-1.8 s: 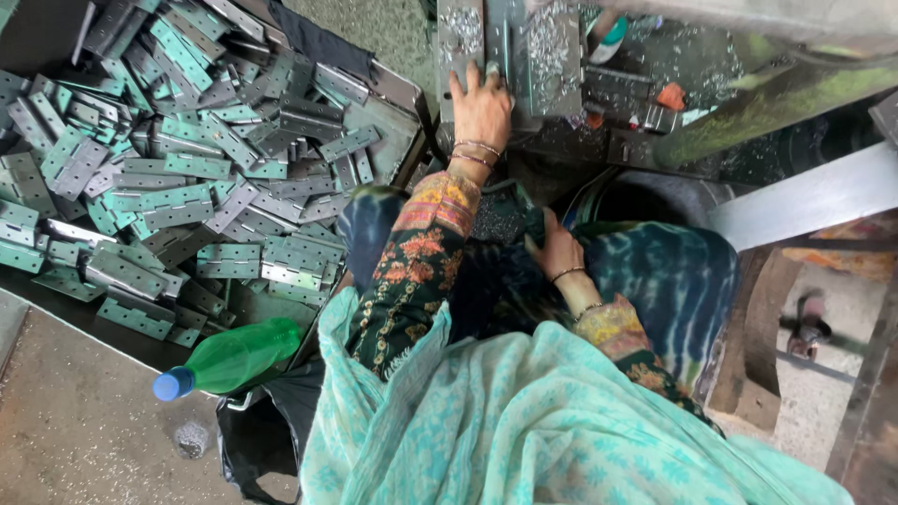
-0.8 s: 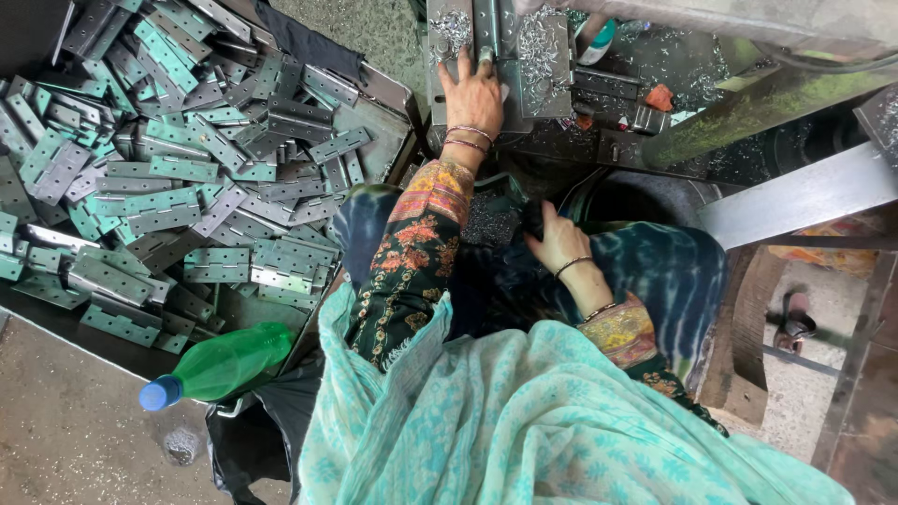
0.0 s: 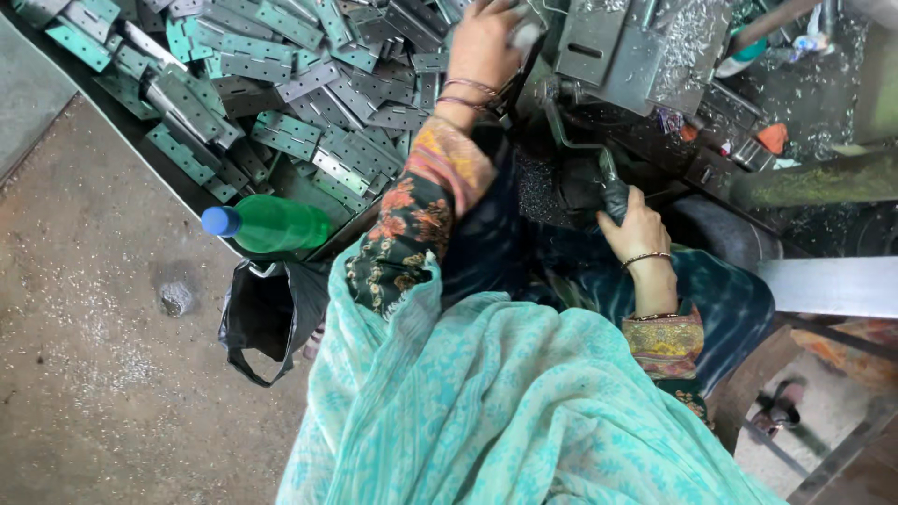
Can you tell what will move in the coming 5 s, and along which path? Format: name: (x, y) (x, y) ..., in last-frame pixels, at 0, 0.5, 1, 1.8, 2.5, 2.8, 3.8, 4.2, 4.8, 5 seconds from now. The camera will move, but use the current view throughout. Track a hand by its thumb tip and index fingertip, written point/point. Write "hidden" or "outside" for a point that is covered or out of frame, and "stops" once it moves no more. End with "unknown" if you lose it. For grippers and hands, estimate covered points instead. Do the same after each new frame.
bent metal lever with black grip: (613, 194) (614, 189) (612, 188) (620, 193) (621, 192) (620, 192) (597, 203) (604, 205) (613, 194) (598, 208)
steel hinge with holes: hidden (474, 56) (472, 49) (628, 46) (638, 38) (641, 29) (642, 25) (650, 11) stops
left hand: (523, 37)/(525, 10) (452, 62)/(456, 54) (455, 65)/(459, 53) (631, 114)/(655, 82) (616, 101)/(627, 87) (628, 86)/(622, 83) (627, 75)/(632, 53) (622, 63)/(623, 52) (621, 63)/(625, 45) (624, 61)/(625, 43)

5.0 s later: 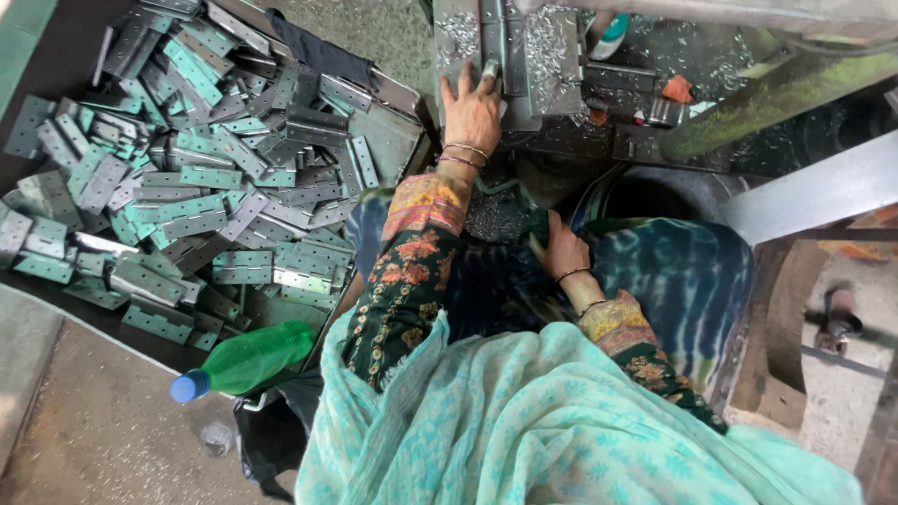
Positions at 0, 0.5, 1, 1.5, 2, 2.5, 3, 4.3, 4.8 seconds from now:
bent metal lever with black grip: (537, 224) (540, 219) (543, 220) (538, 224) (546, 209) (548, 209) (549, 211) (541, 202) (548, 210)
steel hinge with holes: (501, 49) (501, 36) (507, 34) (503, 31) (506, 64) (508, 82) (511, 90) (510, 87) (510, 70)
left hand: (499, 97)/(495, 81) (495, 76)/(490, 71) (504, 91)/(498, 71) (500, 82)/(496, 61) (505, 116)/(498, 101) (506, 124)/(500, 119) (503, 135)/(502, 125) (516, 125)/(507, 105) (509, 106)/(502, 102)
right hand: (531, 235)/(551, 204) (536, 240)/(556, 210) (537, 235)/(558, 204) (530, 237)/(550, 210) (539, 229)/(562, 204) (542, 228)/(566, 199) (542, 228)/(564, 204) (530, 146)/(530, 119) (548, 240)/(564, 196)

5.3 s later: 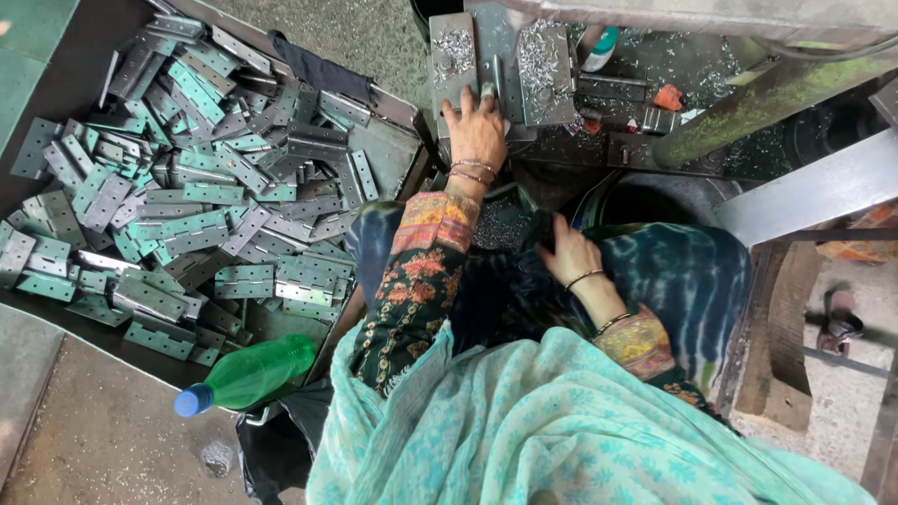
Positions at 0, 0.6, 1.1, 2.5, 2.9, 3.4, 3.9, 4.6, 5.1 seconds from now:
bent metal lever with black grip: (543, 227) (543, 226) (536, 232) (529, 234) (535, 227) (532, 220) (530, 219) (528, 218) (535, 206)
steel hinge with holes: (498, 84) (497, 69) (495, 68) (482, 43) stops
steel hinge with holes: (356, 175) (356, 175) (356, 175) (356, 175) (356, 175) (356, 175) (352, 170) (316, 155) (392, 98)
left hand: (496, 121)/(490, 110) (497, 107)/(489, 96) (495, 109)/(492, 99) (487, 102)/(481, 87) (490, 103)/(479, 80) (315, 227)/(306, 213) (362, 204)/(363, 189) (341, 176)/(332, 163) (397, 135)/(392, 104)

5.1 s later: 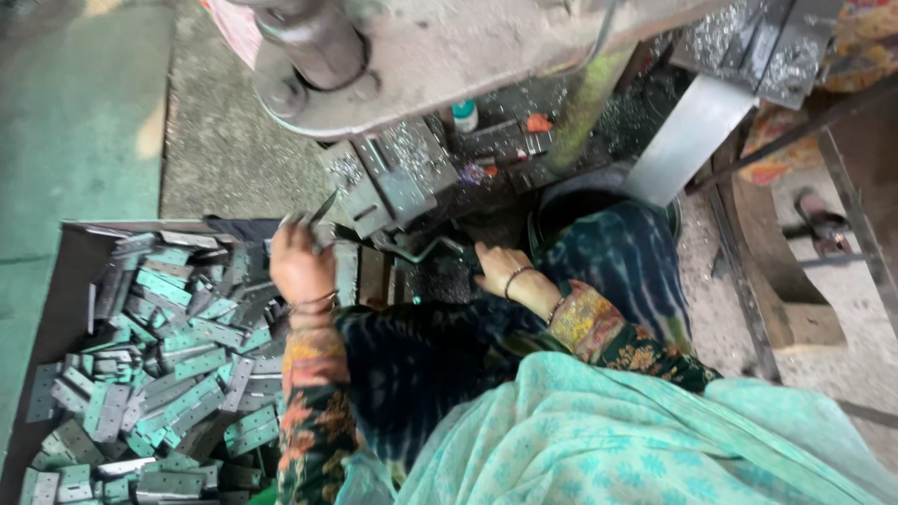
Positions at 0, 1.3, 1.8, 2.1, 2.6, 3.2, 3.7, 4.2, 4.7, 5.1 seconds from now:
bent metal lever with black grip: (470, 255) (495, 272) (494, 270) (494, 278) (483, 265) (494, 277) (492, 277) (492, 266) (494, 275) (487, 265)
steel hinge with holes: (312, 224) (406, 177) (408, 181) (403, 178) (401, 172) (400, 166) (394, 156) (401, 161) (395, 151) (411, 184)
left hand: (324, 250)/(309, 230) (427, 213)/(434, 196) (427, 214)/(432, 197) (428, 207)/(423, 191) (414, 201)/(411, 185) (411, 205)/(408, 193) (402, 188)/(399, 182) (410, 192)/(403, 178) (411, 182)/(399, 175) (433, 223)/(423, 220)
right hand: (477, 280)/(485, 253) (499, 292)/(504, 258) (498, 287)/(506, 257) (496, 292)/(504, 263) (489, 286)/(494, 248) (497, 294)/(504, 264) (494, 290)/(500, 259) (501, 286)/(506, 253) (495, 286)/(504, 257) (491, 280)/(500, 252)

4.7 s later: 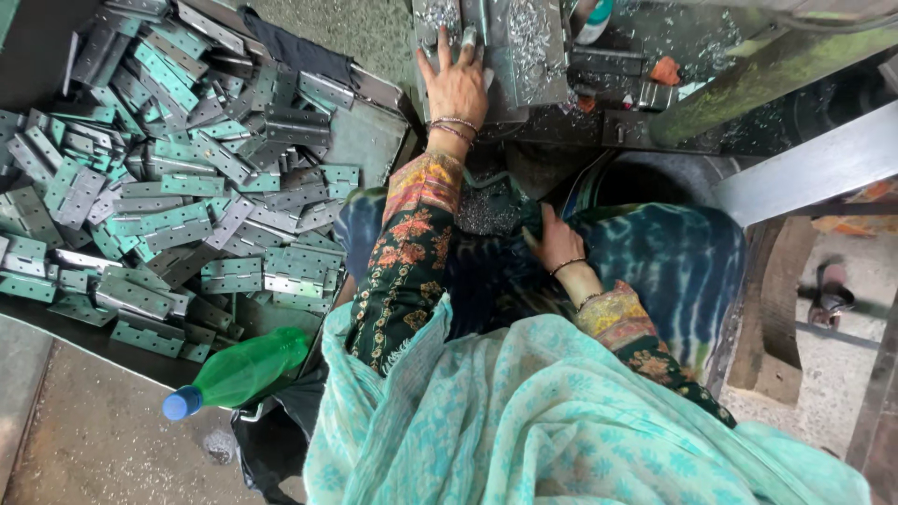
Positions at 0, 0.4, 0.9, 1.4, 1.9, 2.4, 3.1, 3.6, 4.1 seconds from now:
bent metal lever with black grip: (530, 217) (535, 207) (537, 205) (542, 200) (542, 200) (543, 202) (541, 209) (540, 217) (533, 219)
steel hinge with holes: (485, 24) (486, 75) (494, 85) (542, 82) (492, 73) (491, 60) (489, 52) (487, 43) (483, 31)
left hand: (487, 72)/(475, 57) (490, 134)/(479, 125) (490, 119)/(489, 101) (502, 92)/(508, 76) (497, 114)/(490, 94) (492, 99)/(485, 101) (490, 98)/(485, 98) (485, 92)/(482, 81) (489, 86)/(479, 66)
right hand: (525, 230)/(546, 202) (529, 223)/(550, 197) (530, 222)/(554, 198) (549, 109)/(559, 90) (527, 137)/(511, 94) (542, 225)/(555, 182) (537, 234)/(556, 200) (532, 232)/(555, 201) (525, 227)/(546, 202)

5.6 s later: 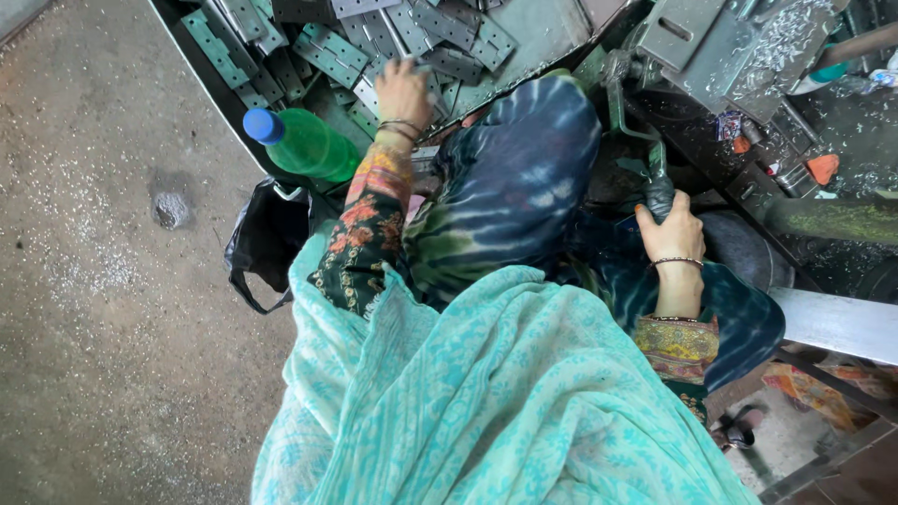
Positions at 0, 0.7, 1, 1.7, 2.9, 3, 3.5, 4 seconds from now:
bent metal lever with black grip: (659, 192) (663, 190) (662, 189) (659, 188) (659, 190) (654, 190) (637, 204) (640, 206)
steel hinge with holes: hidden hidden (430, 132) (472, 11) (718, 33) (721, 29) (731, 22) (732, 16)
left hand: (430, 96)/(428, 70) (415, 103)/(399, 80) (433, 144)/(426, 110) outside (689, 67)/(677, 62) (688, 65)/(681, 57) (699, 68)/(697, 48) (698, 59)/(698, 41)
right hand: (639, 208)/(674, 193) (642, 205)/(678, 190) (642, 205)/(676, 190) (640, 207)/(673, 198) (640, 204)/(672, 202) (636, 205)/(671, 198) (621, 212)/(656, 200) (624, 212)/(659, 198)

